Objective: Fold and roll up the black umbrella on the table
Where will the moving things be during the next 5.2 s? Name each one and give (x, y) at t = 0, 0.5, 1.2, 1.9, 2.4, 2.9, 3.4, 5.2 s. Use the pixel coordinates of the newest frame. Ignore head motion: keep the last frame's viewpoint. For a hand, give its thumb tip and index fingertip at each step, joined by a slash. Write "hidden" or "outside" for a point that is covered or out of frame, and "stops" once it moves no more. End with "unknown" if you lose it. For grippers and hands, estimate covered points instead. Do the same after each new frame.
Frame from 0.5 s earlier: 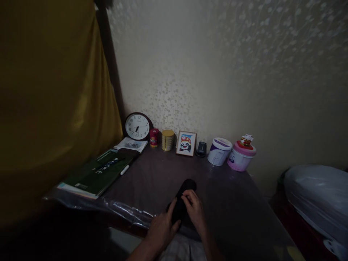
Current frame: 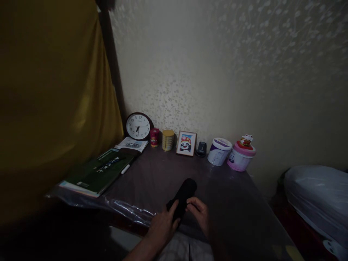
black folding umbrella: (181, 200) (181, 201) (179, 205) (178, 206) (177, 207) (177, 198) (178, 199) (202, 199)
left hand: (176, 219)/(177, 200) (176, 223)/(181, 203) (175, 226)/(171, 202) (166, 239)/(171, 209) (162, 238)/(166, 207) (160, 224)/(168, 197) (164, 224)/(165, 197) (174, 232)/(171, 225)
right hand: (187, 204)/(186, 205) (180, 198)/(180, 199) (184, 191)/(180, 193) (198, 203)/(194, 203) (181, 193)/(177, 190) (178, 187)/(174, 182) (197, 190)/(194, 188) unknown

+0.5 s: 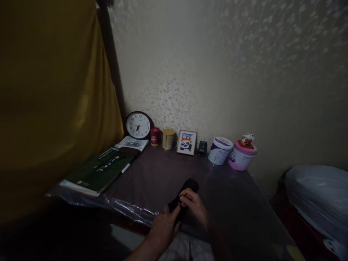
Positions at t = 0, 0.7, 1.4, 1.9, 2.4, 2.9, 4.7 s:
black folding umbrella: (181, 200) (179, 205) (178, 205) (178, 206) (177, 197) (179, 198) (203, 199)
left hand: (176, 222)/(181, 203) (175, 225)/(171, 202) (167, 239)/(171, 208) (162, 237)/(166, 207) (160, 224)/(168, 196) (164, 224)/(165, 197) (174, 232)/(171, 225)
right hand: (181, 197)/(180, 198) (184, 190)/(180, 193) (199, 202)/(195, 202) (181, 192)/(177, 189) (178, 187)/(174, 182) (198, 190)/(194, 188) unknown

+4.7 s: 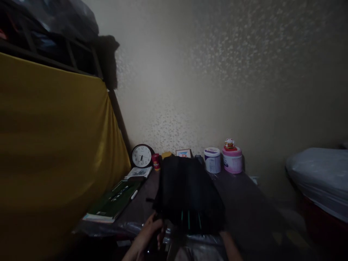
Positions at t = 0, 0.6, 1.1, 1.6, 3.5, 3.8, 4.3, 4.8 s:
black folding umbrella: (188, 194) hidden hidden hidden (194, 211) (194, 212) (196, 212) (197, 213)

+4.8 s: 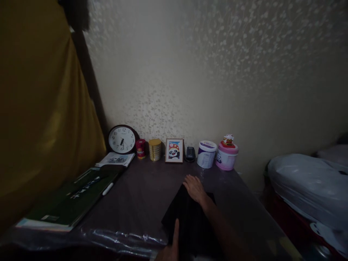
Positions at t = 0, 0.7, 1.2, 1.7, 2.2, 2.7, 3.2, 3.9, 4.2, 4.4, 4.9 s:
black folding umbrella: (189, 217) (190, 212) (188, 211) (186, 211) (185, 210) (185, 205) (184, 208) stops
left hand: (180, 254)/(175, 222) (180, 247)/(173, 213) (181, 243)/(172, 213) (179, 246)/(171, 216) (177, 244)/(179, 212) (179, 239)/(177, 212) (174, 235)/(171, 217) (180, 243)/(170, 215) (180, 243)/(170, 214) (179, 242)/(170, 213) (177, 244)/(170, 213)
right hand: (183, 185)/(181, 183) (214, 202)/(211, 202) (200, 200)/(198, 201) (172, 196)/(174, 189) (168, 197)/(169, 190) (176, 200)/(173, 203) (178, 181)/(174, 179) (198, 188)/(195, 187) (209, 195)/(206, 198) unknown

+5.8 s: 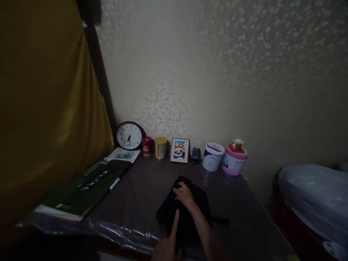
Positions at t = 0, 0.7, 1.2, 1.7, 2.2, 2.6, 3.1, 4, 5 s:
left hand: (176, 250)/(174, 213) (176, 247)/(171, 216) (176, 247)/(171, 218) (177, 245)/(170, 217) (175, 243)/(169, 216) (175, 242)/(169, 216) (176, 244)/(169, 217) (175, 244)/(178, 213) (176, 241)/(171, 214)
right hand: (174, 189)/(176, 184) (178, 196)/(174, 193) (169, 195)/(167, 193) (207, 200)/(202, 198) (210, 201)/(206, 204) (203, 198)/(200, 200) (178, 185)/(178, 182) (169, 193)/(167, 189) (179, 180)/(177, 176)

